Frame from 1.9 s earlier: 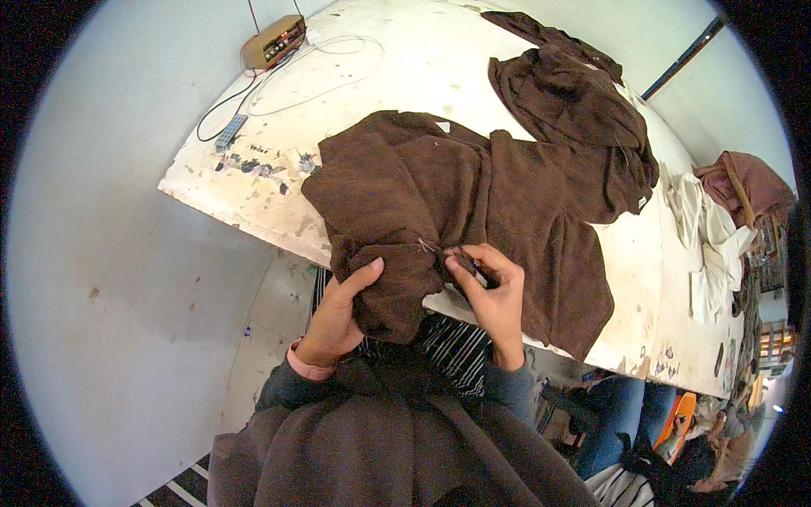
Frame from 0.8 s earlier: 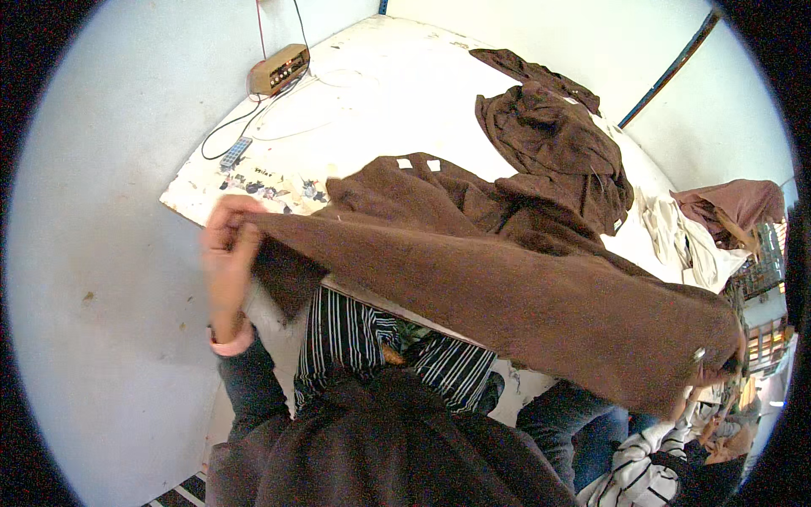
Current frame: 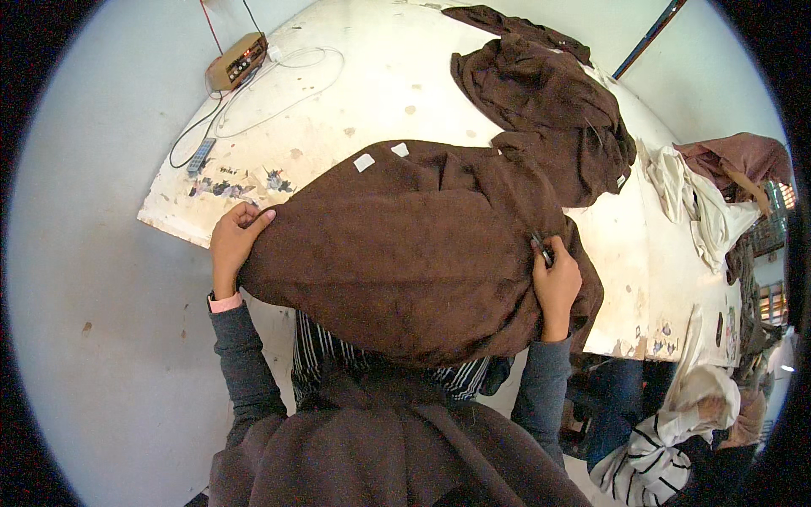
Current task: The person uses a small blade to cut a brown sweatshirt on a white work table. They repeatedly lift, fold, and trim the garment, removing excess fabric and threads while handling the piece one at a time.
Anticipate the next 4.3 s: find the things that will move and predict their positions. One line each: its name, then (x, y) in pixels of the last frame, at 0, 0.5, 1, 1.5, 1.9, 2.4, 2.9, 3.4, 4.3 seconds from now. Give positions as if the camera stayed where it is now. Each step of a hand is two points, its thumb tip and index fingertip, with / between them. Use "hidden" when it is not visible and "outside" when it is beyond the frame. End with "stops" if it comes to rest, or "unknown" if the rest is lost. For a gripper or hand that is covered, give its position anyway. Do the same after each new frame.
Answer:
brown sweatshirt: (418, 253) (414, 252) (408, 231) (422, 229) (422, 230) (427, 229) (428, 225) (428, 226) (423, 222)
small black thread snips: (542, 248) (528, 237) (520, 234) (507, 229) (531, 216) (504, 224) (408, 255) (409, 270) (434, 255)
left hand: (270, 214)/(257, 222) (270, 216)/(257, 225) (362, 253)/(357, 240) (334, 269)/(342, 253) (327, 260)/(320, 229) (368, 287)/(376, 273) (340, 279)/(370, 248) (340, 274)/(342, 214) (336, 263)/(350, 259)
right hand: (539, 254)/(548, 241) (530, 243)/(538, 227) (473, 187)/(491, 161) (470, 219)/(473, 219) (506, 204)/(505, 214) (498, 222)/(504, 213) (412, 259)/(405, 242) (412, 273)/(404, 260) (411, 250)/(429, 230)

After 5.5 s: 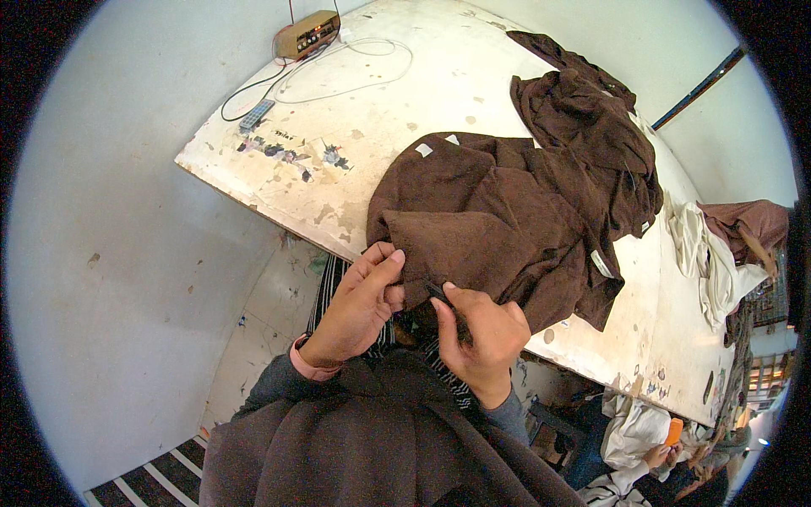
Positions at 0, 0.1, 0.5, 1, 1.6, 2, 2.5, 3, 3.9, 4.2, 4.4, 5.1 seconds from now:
brown sweatshirt: (488, 228) (489, 229) (493, 231) (494, 232) (494, 232) (497, 228) (492, 240) (497, 240) (514, 233) (516, 235) (513, 235) (486, 239)
small black thread snips: (449, 305) (451, 303) (433, 326) (461, 313) (443, 318) (527, 286) (567, 227) (594, 177) (438, 268) (442, 270) (462, 299) (557, 286)
left hand: (394, 251)/(399, 247) (398, 250)/(402, 250) (419, 265)/(419, 266) (425, 270)/(424, 267) (430, 274)/(427, 272) (444, 308)/(463, 292) (388, 259)/(385, 257) (412, 248)/(409, 240) (430, 297)/(441, 221) (432, 298)/(445, 219) (426, 291)/(442, 215) (338, 238)/(308, 148)
right hand: (437, 302)/(448, 283) (439, 304)/(456, 287) (440, 330)/(429, 302) (454, 317)/(469, 300) (443, 324)/(452, 307) (476, 311)/(488, 250) (492, 337)/(486, 338) (574, 156)/(587, 152) (454, 286)/(449, 266) (454, 287)/(454, 271) (443, 300)/(453, 284) (548, 285)/(574, 274)

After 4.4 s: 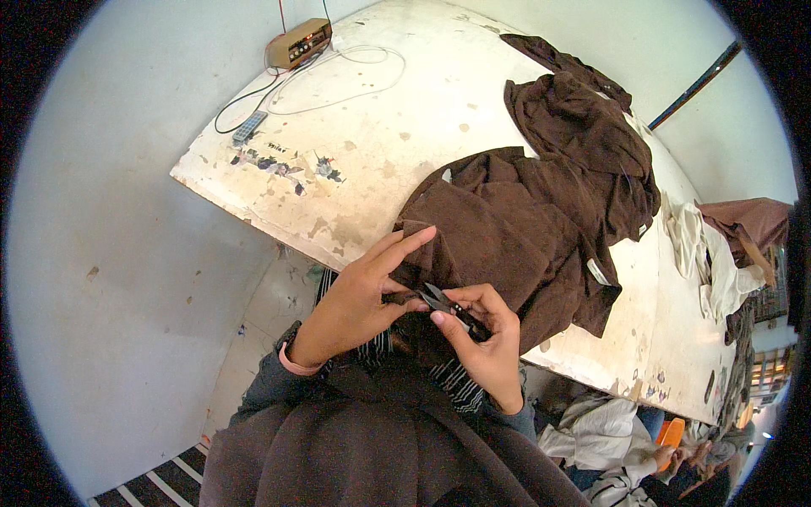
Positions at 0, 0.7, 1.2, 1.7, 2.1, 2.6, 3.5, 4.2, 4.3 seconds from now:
brown sweatshirt: (504, 247) (477, 250) (497, 229) (473, 236) (481, 234) (480, 238) (478, 238) (491, 240) (493, 240)
small black thread snips: (454, 312) (552, 293) (670, 225) (502, 271) (500, 269) (502, 269) (500, 266) (493, 272) (492, 270)
left hand: (418, 305)/(432, 229) (329, 255)/(296, 165) (330, 237)/(304, 171) (321, 280)/(303, 236) (402, 245)/(396, 237) (223, 218)/(229, 213) (386, 276)/(376, 256) (409, 232)/(406, 231) (436, 235)/(432, 228)
right hand: (435, 314)/(445, 297) (542, 292)/(568, 281) (662, 221)/(671, 216) (503, 281)/(503, 246) (501, 279)/(502, 245) (501, 279)/(503, 245) (501, 276)/(503, 243) (494, 276)/(499, 246) (493, 274)/(499, 244)

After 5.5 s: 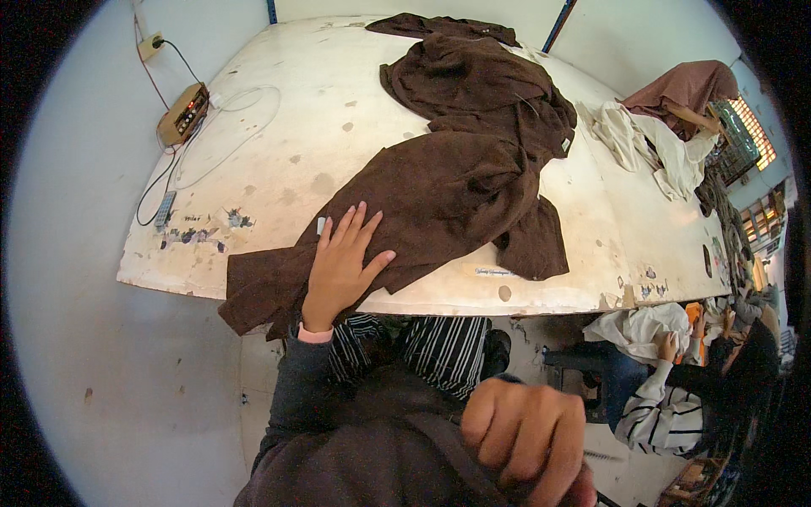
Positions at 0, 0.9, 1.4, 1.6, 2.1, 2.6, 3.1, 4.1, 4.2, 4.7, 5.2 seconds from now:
brown sweatshirt: (424, 209) (393, 222) (391, 226) (388, 225) (382, 225) (383, 227) stops
small black thread snips: (596, 456) (478, 236) (435, 252) (452, 254) (454, 249) (422, 273) (419, 272) (434, 255) (456, 250) (397, 282) (445, 286)
left hand: (393, 255)/(377, 212) (362, 283)/(338, 233) (392, 283)/(389, 250) (393, 272)/(383, 255) (392, 271)/(385, 255) (391, 270)/(384, 251) (390, 270)/(384, 251) (391, 275)/(393, 255) (391, 275)/(394, 254) (384, 274)/(388, 260) (377, 277)/(387, 268)
right hand: (584, 506)/outside (444, 234)/(443, 240) (405, 260)/(405, 266) (416, 247)/(419, 244) (423, 238)/(425, 236) (409, 271)/(424, 259) (407, 264)/(423, 257) (408, 262)/(407, 257) (433, 257)/(433, 260) (398, 274)/(396, 266) (414, 274)/(408, 270)

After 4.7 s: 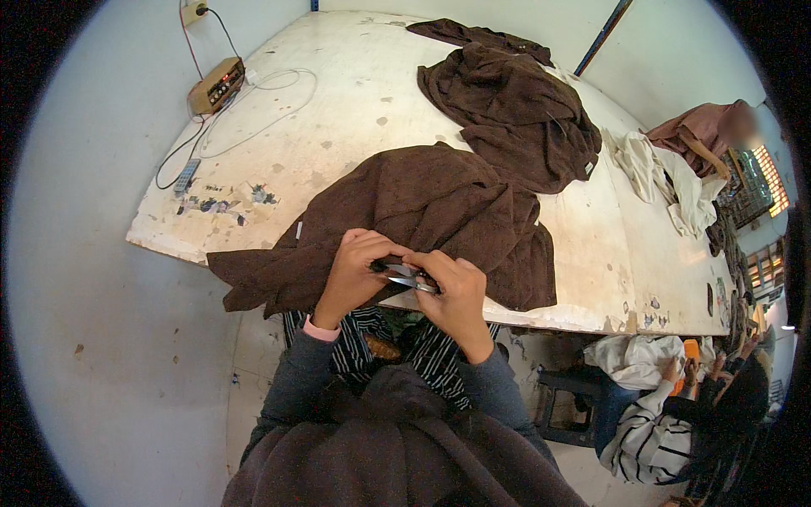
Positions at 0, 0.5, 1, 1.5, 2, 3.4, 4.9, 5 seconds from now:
brown sweatshirt: (412, 226) (408, 226) (407, 228) (400, 230) (393, 231) (401, 230) stops
small black thread snips: (413, 278) (460, 287) (414, 338) (395, 311) (423, 317) (474, 312) (455, 289) (456, 296)
left hand: (399, 269)/(405, 256) (392, 271)/(404, 264) (382, 264)/(378, 272) (378, 270)/(381, 276) (378, 271)/(382, 276) (385, 270)/(377, 279) (397, 288)/(380, 242) (402, 291)/(382, 242)
right hand: (415, 270)/(414, 262) (432, 271)/(426, 267) (393, 330)/(392, 312) (399, 312)/(388, 295) (412, 321)/(420, 304) (431, 304)/(435, 292) (434, 269)/(424, 252) (433, 280)/(430, 266)

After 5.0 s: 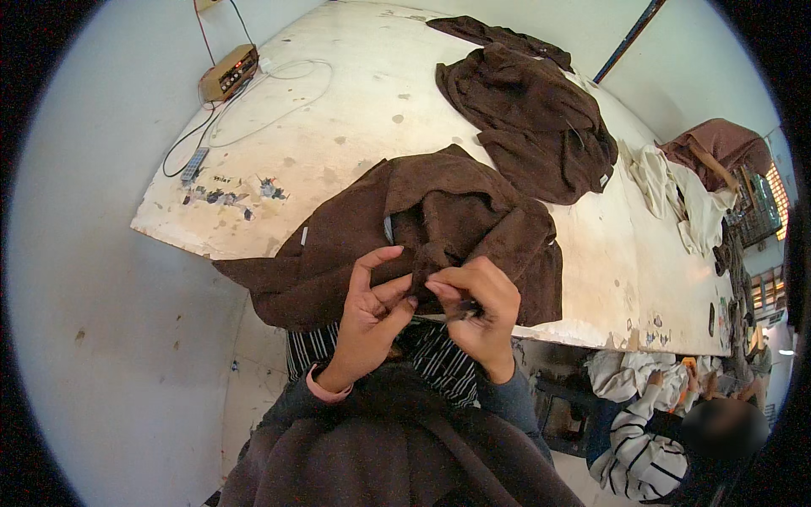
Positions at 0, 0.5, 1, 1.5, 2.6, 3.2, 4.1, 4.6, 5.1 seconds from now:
brown sweatshirt: (416, 238) (414, 243) (408, 249) (412, 250) (412, 256) (405, 257) (413, 259) stops
small black thread snips: (465, 309) (482, 315) (469, 303) (462, 308) (551, 248) (523, 253) (487, 314) (494, 304) (512, 303)
left hand: (410, 298)/(393, 246) (394, 308)/(380, 250) (372, 307)/(380, 254) (384, 301)/(395, 252) (382, 310)/(377, 277) (452, 291)/(441, 260) (447, 272)/(446, 263) stops
right hand: (442, 290)/(441, 277) (435, 298)/(443, 288) (449, 302)/(462, 299) (432, 307)/(445, 306) (527, 248)/(529, 231) (512, 255)/(497, 236) (474, 296)/(474, 272) (477, 306)/(503, 295) (477, 286)/(505, 270)

